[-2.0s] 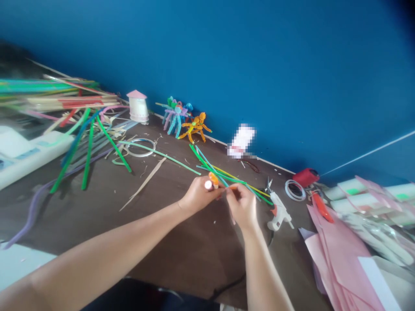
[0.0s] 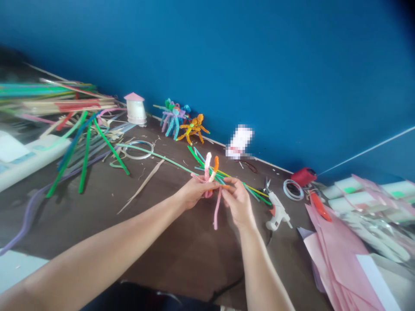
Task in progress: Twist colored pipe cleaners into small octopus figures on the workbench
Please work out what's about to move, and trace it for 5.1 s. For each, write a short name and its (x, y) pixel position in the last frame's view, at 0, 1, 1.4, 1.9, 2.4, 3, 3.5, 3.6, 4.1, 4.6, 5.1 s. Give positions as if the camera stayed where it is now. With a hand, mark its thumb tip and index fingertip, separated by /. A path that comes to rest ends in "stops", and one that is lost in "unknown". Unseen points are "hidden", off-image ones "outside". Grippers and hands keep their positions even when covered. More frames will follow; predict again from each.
right hand: (223, 190)/(226, 181) (222, 193)/(220, 187) (223, 189)/(224, 193) (226, 190)/(224, 184) (221, 191)/(218, 188) (219, 193)/(214, 192) (221, 190)/(221, 188) (223, 188)/(223, 190) (227, 187)/(227, 186) (225, 188)/(221, 189) (223, 187)/(219, 196)

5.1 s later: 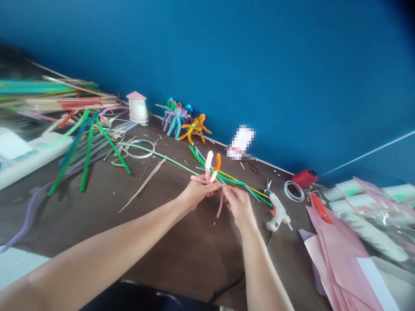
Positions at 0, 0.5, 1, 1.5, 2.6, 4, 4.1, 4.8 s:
right hand: (224, 187)/(220, 196) (223, 192)/(219, 184) (227, 188)/(225, 191) (226, 187)/(224, 192) (223, 191)/(220, 189) (228, 188)/(226, 191) (228, 187)/(227, 188) (229, 186)/(227, 193)

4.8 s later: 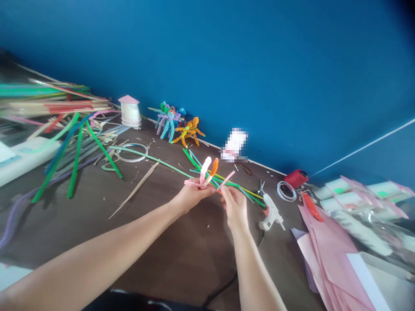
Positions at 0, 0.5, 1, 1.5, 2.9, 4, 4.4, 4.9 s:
right hand: (223, 188)/(221, 195) (222, 192)/(217, 187) (217, 191)/(214, 195) (217, 193)/(213, 191) (218, 191)/(220, 200) (215, 192)/(213, 195) (213, 195)/(211, 194) (213, 192)/(217, 188)

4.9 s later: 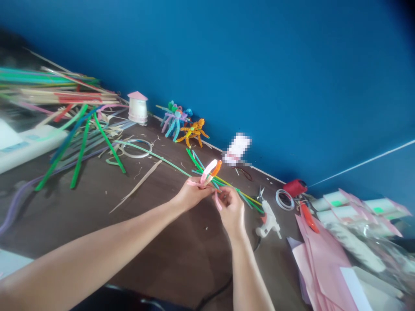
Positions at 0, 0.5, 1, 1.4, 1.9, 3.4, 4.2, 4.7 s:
pink and orange pipe cleaner figure: (206, 180) (211, 185) (210, 184) (207, 182) (207, 182) (203, 181) (207, 183) (212, 190)
left hand: (216, 189)/(215, 193) (220, 196)/(219, 197) (219, 196)/(218, 196) (218, 192)/(216, 195) (218, 194)/(216, 196) (214, 187)/(214, 189) (217, 194)/(217, 196) (221, 207)/(221, 207)
right hand: (215, 195)/(219, 191) (224, 191)/(221, 200) (222, 194)/(222, 200) (223, 193)/(221, 196) (223, 193)/(218, 189) (215, 202)/(215, 200) (223, 193)/(219, 200) (220, 202)/(221, 209)

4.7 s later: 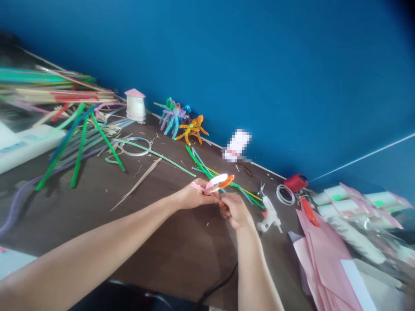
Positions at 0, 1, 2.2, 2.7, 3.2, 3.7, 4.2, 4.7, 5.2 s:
pink and orange pipe cleaner figure: (212, 187) (205, 177) (201, 173) (202, 174) (203, 176) (203, 176) (204, 178) (207, 184) (203, 175)
left hand: (221, 202)/(221, 202) (217, 187)/(214, 189) (214, 182)/(212, 184) (214, 184)/(209, 186) (216, 186)/(211, 190) (215, 186)/(212, 189) (216, 187)/(213, 189) (217, 193)/(218, 195) (215, 184)/(212, 187)
right hand: (220, 198)/(221, 205) (222, 188)/(217, 184) (222, 191)/(218, 189) (220, 195)/(215, 186) (216, 193)/(216, 191) (214, 195)/(216, 189) (219, 189)/(218, 191) (222, 188)/(220, 197) (224, 190)/(218, 183)

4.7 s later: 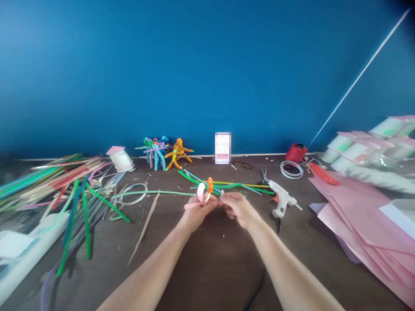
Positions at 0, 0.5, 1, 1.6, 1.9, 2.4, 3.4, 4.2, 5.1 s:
pink and orange pipe cleaner figure: (204, 199) (197, 192) stops
left hand: (217, 202)/(219, 204) (212, 195)/(211, 199) (212, 196)/(211, 199) (211, 195)/(211, 198) (208, 193)/(207, 196) (211, 196)/(209, 201) (212, 196)/(212, 199) (212, 197)/(211, 200) (208, 194)/(207, 199)
right hand: (219, 196)/(221, 205) (221, 197)/(212, 194) (218, 198)/(214, 196) (219, 195)/(221, 209) (221, 200)/(214, 193) (218, 203)/(212, 198) (222, 193)/(221, 196) (218, 200)/(216, 200) (220, 202)/(212, 195)

